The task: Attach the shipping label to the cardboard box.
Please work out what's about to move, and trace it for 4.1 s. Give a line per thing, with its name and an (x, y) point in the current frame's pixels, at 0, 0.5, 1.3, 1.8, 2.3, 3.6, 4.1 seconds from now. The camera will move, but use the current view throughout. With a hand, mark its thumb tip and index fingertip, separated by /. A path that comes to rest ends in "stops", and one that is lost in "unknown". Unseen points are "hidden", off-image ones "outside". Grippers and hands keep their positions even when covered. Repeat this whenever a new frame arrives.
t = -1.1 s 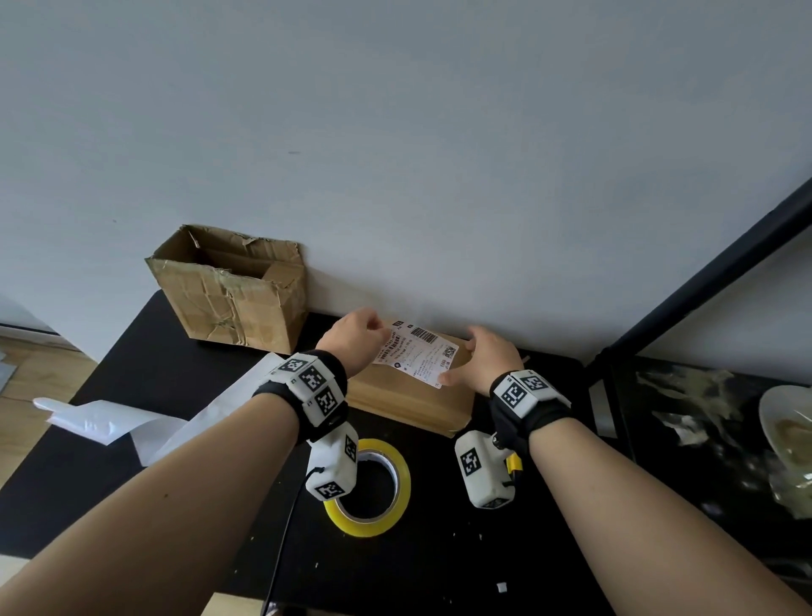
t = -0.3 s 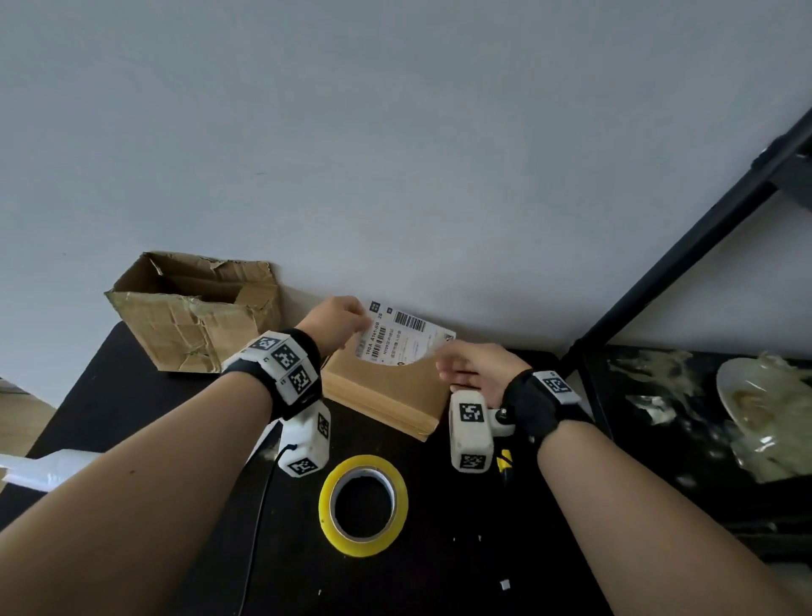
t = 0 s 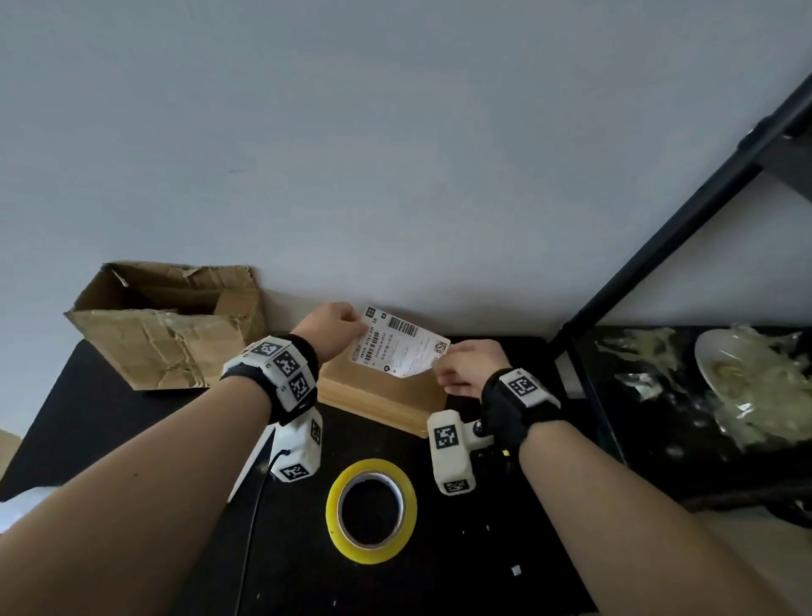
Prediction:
white shipping label: (398, 344) (396, 354) (384, 359) (390, 362) (389, 361) (396, 367) (394, 373)
small closed cardboard box: (384, 385) (384, 385) (384, 385) (384, 385) (388, 376) (397, 337) (396, 342)
left hand: (366, 323)/(362, 332) (365, 356)/(349, 341) (368, 369)/(387, 329) (354, 358)/(366, 322) (363, 341)/(352, 298) (352, 330)/(346, 312) (356, 341)/(342, 314)
right hand: (430, 367)/(436, 362) (428, 373)/(440, 354) (387, 377)/(394, 339) (423, 386)/(432, 344) (424, 355)/(434, 334) (451, 327)/(447, 328) (448, 343)/(454, 317)

